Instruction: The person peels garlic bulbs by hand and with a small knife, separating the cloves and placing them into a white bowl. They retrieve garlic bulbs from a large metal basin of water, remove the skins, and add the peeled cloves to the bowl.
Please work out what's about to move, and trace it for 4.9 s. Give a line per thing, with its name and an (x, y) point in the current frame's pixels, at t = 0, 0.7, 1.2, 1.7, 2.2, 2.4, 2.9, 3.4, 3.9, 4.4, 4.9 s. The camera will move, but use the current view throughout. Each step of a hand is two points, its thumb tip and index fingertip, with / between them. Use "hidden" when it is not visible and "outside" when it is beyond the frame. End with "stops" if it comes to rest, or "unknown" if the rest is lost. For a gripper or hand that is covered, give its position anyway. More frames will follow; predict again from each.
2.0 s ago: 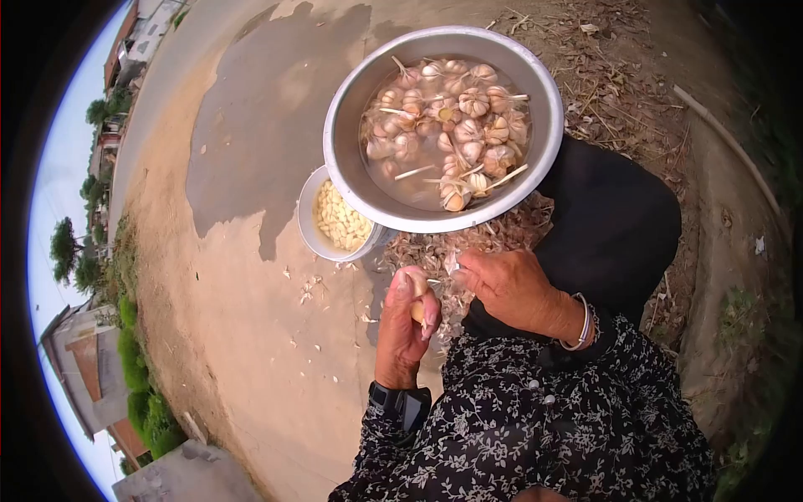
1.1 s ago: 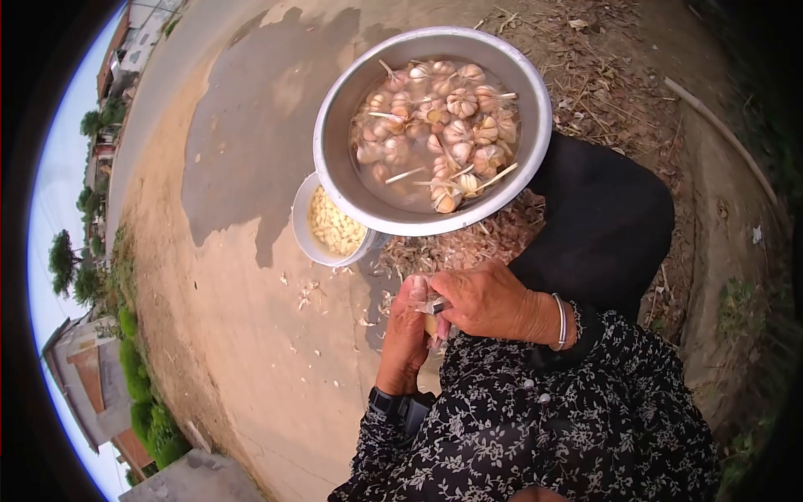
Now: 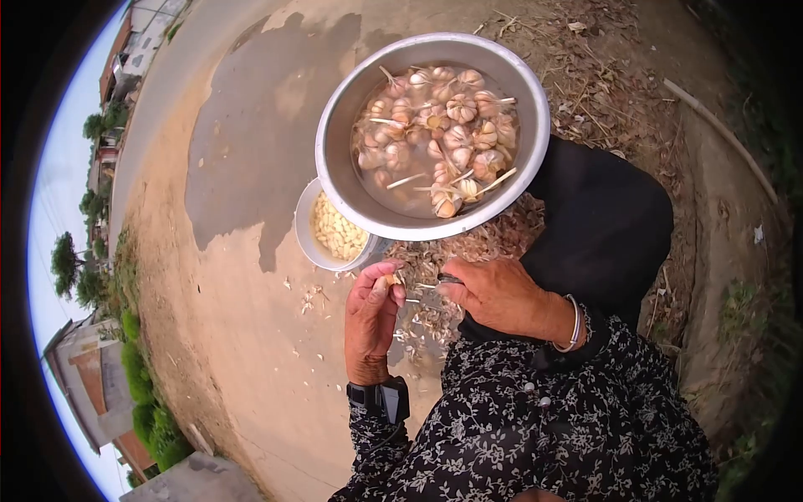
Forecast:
small metal knife: (448, 279) (432, 289) (433, 295) (433, 302) (434, 315) (436, 300) (437, 291) (445, 293) (450, 274) (443, 277) (459, 259)
garlic clove: (391, 279) (417, 291) (418, 295) (414, 299) (423, 316) (424, 301) (429, 290) (423, 288) (420, 285) (430, 287) (436, 281)
left hand: (384, 279)/(390, 263) (414, 282)/(415, 289) (419, 285)/(414, 293) (426, 291)/(415, 294) (421, 299)/(421, 302) (413, 277)/(420, 288) (419, 274)/(430, 275) (400, 271)/(427, 275) (402, 273)/(414, 275) (425, 275)/(439, 269) (443, 287)/(446, 269)
right hand: (446, 294)/(462, 281) (437, 300)/(452, 286) (438, 308)/(451, 292) (441, 314)/(452, 302) (442, 323)/(450, 317) (442, 306)/(450, 302) (441, 294)/(443, 294) (452, 293)/(460, 298) (447, 282)/(458, 263) (446, 291)/(445, 282) (447, 282)/(449, 286)

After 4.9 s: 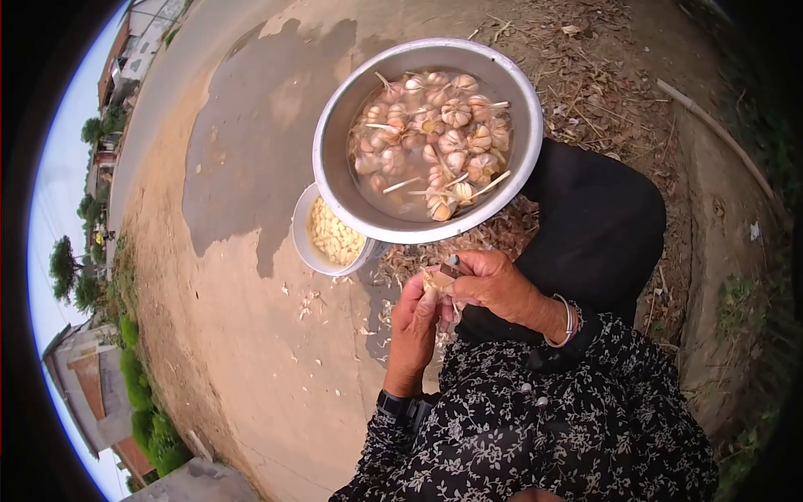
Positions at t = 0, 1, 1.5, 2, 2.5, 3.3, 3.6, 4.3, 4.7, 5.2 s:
small metal knife: (453, 262) (459, 293) (517, 181) (517, 182) (479, 144) (520, 118) (451, 164) (435, 219) (407, 269) (411, 271)
partial garlic bulb with long stem: (462, 192) (462, 192) (445, 182) (426, 171) (405, 159) (487, 122) (472, 146) (436, 204) (445, 202) (445, 202)
plump garlic clove: hidden hidden hidden hidden hidden (396, 166) (390, 185) (343, 257) (378, 273) (385, 278)
left hand: (438, 290)/(441, 273) (427, 200)/(426, 174) (393, 177)/(385, 164) (416, 178)/(415, 167) (400, 158)/(396, 145) (408, 167)/(406, 165) (391, 182)/(393, 172) (320, 259)/(342, 253) (369, 272)/(383, 268) (377, 277)/(389, 270)
right hand: (442, 285)/(444, 289) (468, 306)/(477, 289) (505, 190)/(513, 203) (502, 193)/(508, 207) (461, 149)/(461, 151) (499, 108)/(496, 116) (448, 174)/(464, 162) (427, 241)/(441, 219) (413, 282)/(430, 265) (415, 285)/(434, 271)

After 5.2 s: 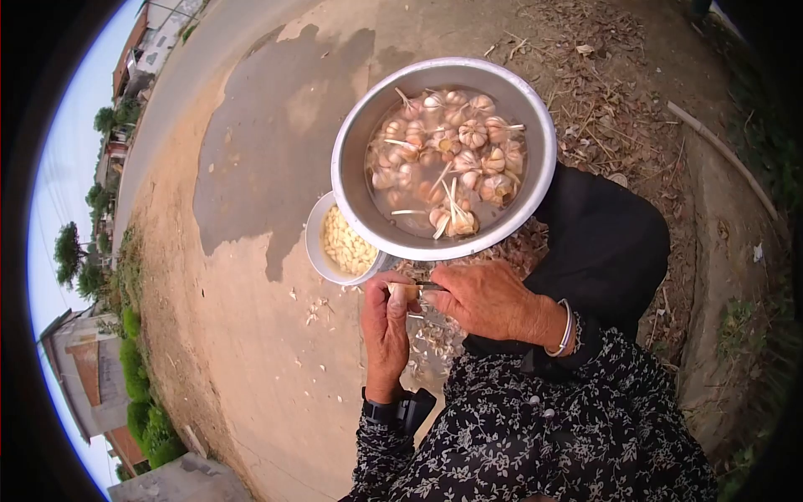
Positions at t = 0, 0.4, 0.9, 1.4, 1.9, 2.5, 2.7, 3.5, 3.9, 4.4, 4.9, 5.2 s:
small metal knife: (428, 286) (425, 307) (433, 299) (438, 296) (436, 306) (449, 302) (456, 290) (449, 310) (457, 301) (447, 306) (449, 328) (460, 312)
plump garlic clove: (404, 291) (406, 302) (412, 296) (412, 297) (421, 309) (416, 292) (418, 295) (433, 318) (420, 305) (418, 308) (399, 294) (323, 261)
left hand: (397, 290)/(407, 284) (398, 295)/(408, 299) (399, 286)/(414, 287) (410, 292)/(418, 293) (407, 296)/(422, 299) (401, 286)/(420, 279) (424, 293)/(420, 286) (438, 327)/(435, 310) (415, 309)/(415, 296) (409, 314)/(415, 299) (384, 290)/(405, 287) (321, 261)/(325, 253)
right hand: (432, 299)/(450, 287) (435, 312)/(452, 304) (441, 304)/(460, 298) (440, 308)/(456, 297) (444, 313)/(457, 309) (455, 307)/(468, 305) (459, 297)/(475, 293) (460, 314)/(471, 307) (464, 306)/(480, 302) (454, 307)/(469, 306) (460, 334)/(466, 336) (459, 324)/(474, 307)

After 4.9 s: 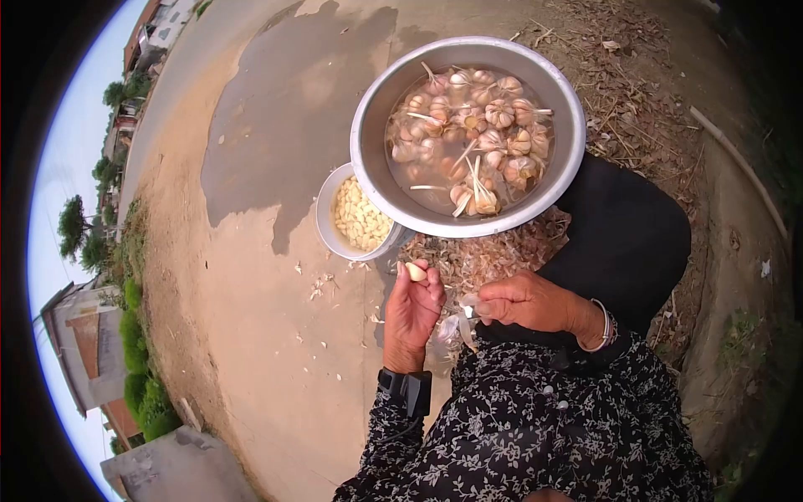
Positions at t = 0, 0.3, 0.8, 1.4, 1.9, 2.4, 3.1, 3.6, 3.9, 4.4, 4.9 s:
small metal knife: (469, 310) (479, 294) (496, 267) (538, 157) (511, 200) (510, 196) (529, 169) (544, 148) (529, 160) (523, 165) (545, 156)
partial garlic bulb with long stem: (483, 202) (483, 202) (485, 199) (509, 188) (485, 231) (474, 237) (506, 196) (517, 171) (505, 188) (502, 193) (520, 190)
plump garlic clove: (415, 271) (336, 233) hidden hidden hidden hidden hidden hidden hidden hidden hidden
cluster of garlic cloves: hidden hidden hidden hidden hidden hidden (454, 196) (408, 174) (477, 211) (467, 205) (457, 199)
left hand: (399, 266)/(422, 264) (334, 232)/(338, 225) (477, 207)/(487, 189) (488, 207)/(485, 196) (489, 241)/(480, 218) (464, 241)/(447, 228) (440, 199)/(460, 185) (382, 175)/(398, 161) (506, 197)/(489, 185) (500, 196)/(503, 197) (449, 174)/(464, 172)
right hand: (481, 317)/(486, 319) (478, 307)/(493, 290) (498, 284)/(512, 268) (525, 160)/(518, 174) (490, 219)/(495, 216) (496, 200)/(486, 199) (511, 170)/(501, 183) (533, 143)/(518, 157) (516, 154)/(502, 168) (503, 170)/(509, 165) (526, 150)/(516, 162)

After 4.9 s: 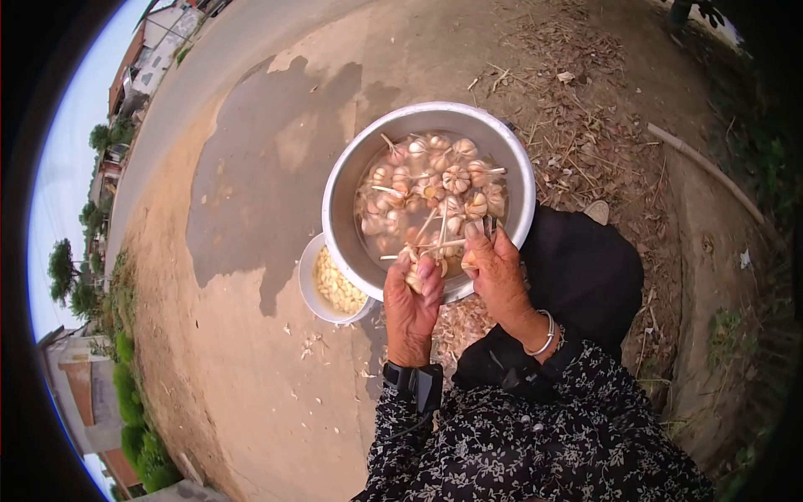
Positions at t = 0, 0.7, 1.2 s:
small metal knife: (489, 228) (453, 280) (442, 305)
partial garlic bulb with long stem: (470, 261) (457, 313) (438, 333)
cluster of garlic cloves: (417, 276) (405, 314) (371, 356)
left hand: (408, 255)/(420, 251) (400, 283)/(405, 291) (355, 330)/(361, 330)
right hand: (471, 227)/(466, 236) (439, 294)/(439, 294) (421, 321)/(422, 328)

